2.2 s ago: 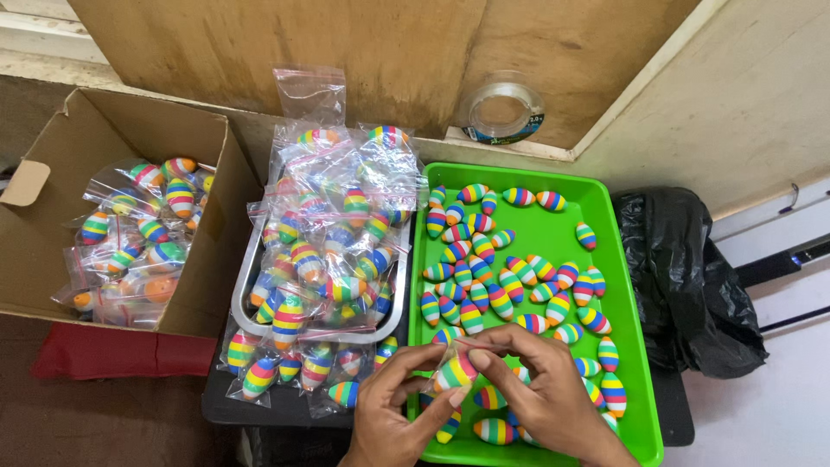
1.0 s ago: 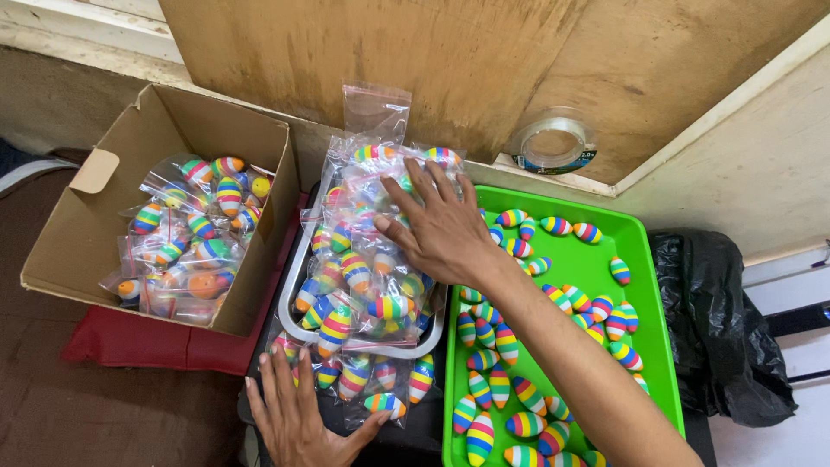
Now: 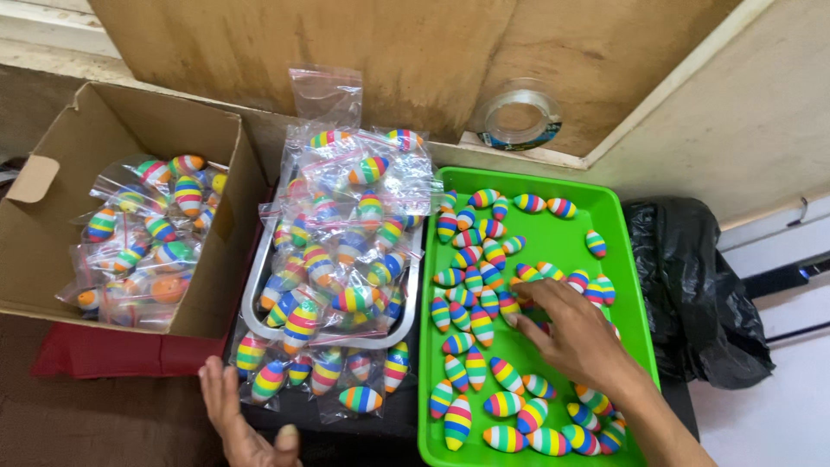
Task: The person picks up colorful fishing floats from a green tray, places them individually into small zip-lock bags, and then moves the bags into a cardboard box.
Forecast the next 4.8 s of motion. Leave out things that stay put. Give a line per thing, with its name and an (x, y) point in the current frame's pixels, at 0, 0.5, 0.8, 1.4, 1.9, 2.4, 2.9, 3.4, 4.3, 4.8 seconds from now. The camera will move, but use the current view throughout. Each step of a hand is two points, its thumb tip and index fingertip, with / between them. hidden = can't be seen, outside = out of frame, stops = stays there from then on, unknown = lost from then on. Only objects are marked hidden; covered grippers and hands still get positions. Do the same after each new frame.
small zip-lock bag: hidden hidden hidden (731, 256) (778, 265) (509, 361) (468, 414) (483, 385) (472, 417) (482, 392)
left hand: (289, 427)/(224, 372) (260, 434)/(230, 386) (264, 436)/(229, 385) (229, 411)/(221, 392) (316, 438)/(319, 416) (503, 376)/(504, 365) (479, 408)/(472, 398) (466, 390)/(473, 382) (472, 416)/(483, 386) (494, 409)/(484, 369)
right hand: (511, 318)/(513, 290) (764, 272)/(756, 268) (709, 288)/(703, 265) (741, 267)/(727, 270) (767, 292)/(762, 285) (502, 390)/(500, 382) (490, 396)/(489, 396) (511, 397)/(503, 376) (483, 435)/(479, 408) (512, 442)/(491, 388)

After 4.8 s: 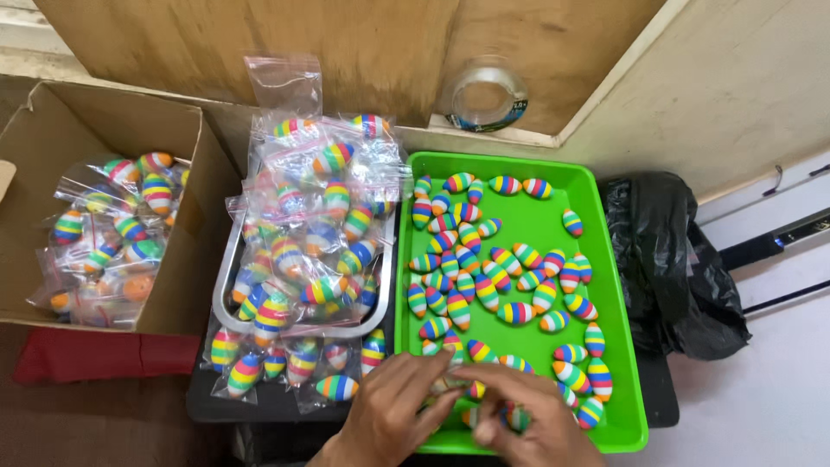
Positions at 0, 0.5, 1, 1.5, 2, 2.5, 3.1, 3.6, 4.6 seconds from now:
small zip-lock bag: (449, 379) (444, 373) (452, 371) (457, 368) (465, 369) (468, 371) (466, 371) (446, 386) (374, 106)
striped fishing float: (515, 313) (514, 322) (495, 354) (455, 368) (475, 386) (465, 380) (463, 384) (440, 397) (372, 106)
left hand: (461, 395)/(450, 356) (483, 415)/(464, 335) (482, 388)/(463, 322) (484, 380)/(468, 322) (471, 368)/(470, 347) (458, 355)/(460, 355) (457, 369)/(465, 365) (426, 367)/(434, 353) (217, 416)/(209, 393)
right hand: (478, 426)/(459, 375) (514, 344)/(511, 313) (493, 377)/(505, 334) (482, 377)/(469, 360) (485, 377)/(480, 369) (491, 366)/(496, 349) (475, 370)/(478, 346) (473, 377)/(487, 357) (369, 110)/(368, 103)

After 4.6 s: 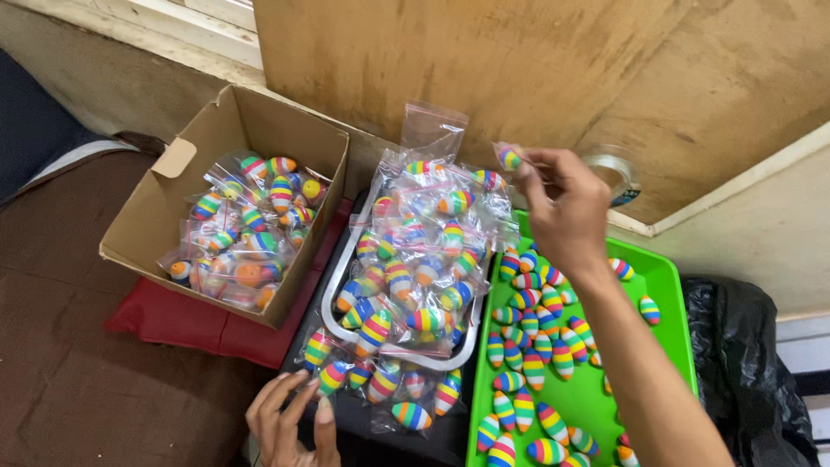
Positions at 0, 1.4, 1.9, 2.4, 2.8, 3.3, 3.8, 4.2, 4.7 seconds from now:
small zip-lock bag: (510, 158) (465, 167) stops
striped fishing float: (510, 158) (465, 167) stops
small zip-lock bag: hidden hidden (765, 370) (808, 404) (545, 445) (562, 437) outside outside (553, 417)
right hand: (523, 165)/(521, 159) (817, 438)/(797, 431) (765, 377)/(773, 361) (815, 429)/(794, 414) (586, 452)/(574, 427) (618, 438)/(590, 418) outside outside (663, 407)/(659, 384)

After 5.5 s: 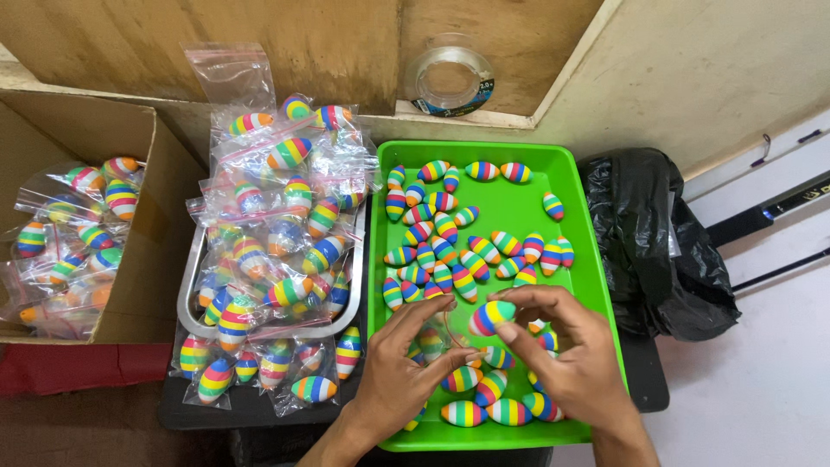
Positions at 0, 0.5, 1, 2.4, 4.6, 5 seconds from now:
small zip-lock bag: (438, 337) (441, 331) (433, 328) (445, 326) (440, 299) (400, 217)
striped fishing float: (492, 317) (436, 336) (436, 340) (447, 336) (442, 307) (404, 225)
left hand: (475, 355)/(453, 301) (460, 346)/(448, 302) (436, 321)/(435, 306) (437, 316)/(446, 312) unknown
right hand: (501, 326)/(506, 301) (449, 349)/(441, 330) (447, 322)/(439, 316) (451, 315)/(452, 317) (459, 288)/(457, 290) (414, 202)/(412, 187)

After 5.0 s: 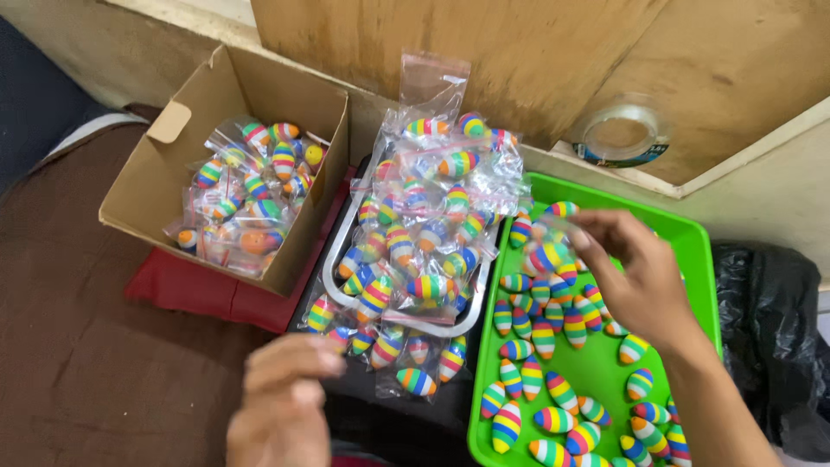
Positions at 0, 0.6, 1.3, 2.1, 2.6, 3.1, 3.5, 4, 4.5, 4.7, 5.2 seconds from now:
small zip-lock bag: (547, 249) (498, 172) stops
striped fishing float: (545, 257) (495, 178) stops
small zip-lock bag: hidden hidden hidden hidden hidden (800, 350) outside (675, 281) (574, 306) (557, 317) (568, 323)
black plastic bag: (770, 337) (770, 337) (770, 337) (818, 348) stops
left hand: (284, 438)/(303, 399) (358, 378)/(309, 319) (338, 359)/(303, 306) unknown
right hand: (573, 239)/(567, 224) (514, 151)/(520, 145) (700, 349)/(693, 337) (730, 403)/(739, 356) (829, 366)/(814, 345) (798, 358)/(781, 337) outside (721, 301)/(715, 285) (609, 304)/(600, 302) (593, 308)/(577, 300) (588, 321)/(579, 325)

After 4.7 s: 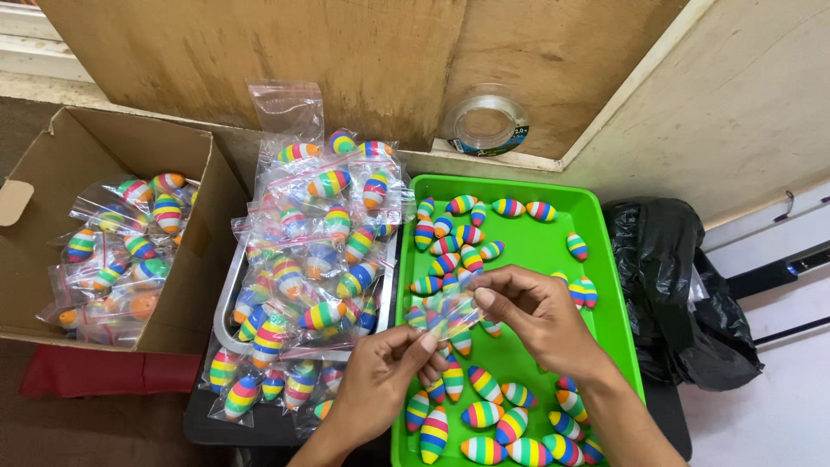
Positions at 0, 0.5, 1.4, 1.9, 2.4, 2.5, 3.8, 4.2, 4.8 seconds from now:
small zip-lock bag: (449, 313) (458, 317) (459, 353) (463, 373) (455, 363) (460, 374) (445, 379) (455, 361) (466, 337)
striped fishing float: (556, 353) (556, 353) (556, 353) (556, 353) (556, 353) (556, 353) (463, 340) (450, 370) (463, 349)
left hand: (436, 336)/(447, 360) (461, 328)/(453, 317) (444, 341)/(467, 340) (467, 368)/(472, 362) (471, 378)/(465, 337) (476, 387)/(470, 344) (437, 344)/(473, 367) (445, 325)/(480, 357) (474, 344)/(476, 323)
right hand: (480, 296)/(469, 291) (473, 310)/(470, 315) (476, 356)/(483, 366) (489, 393)/(448, 366) (548, 270)/(542, 262) (542, 277)/(536, 267) (475, 349)/(465, 319) (465, 359)/(455, 354) (489, 338)/(480, 331)

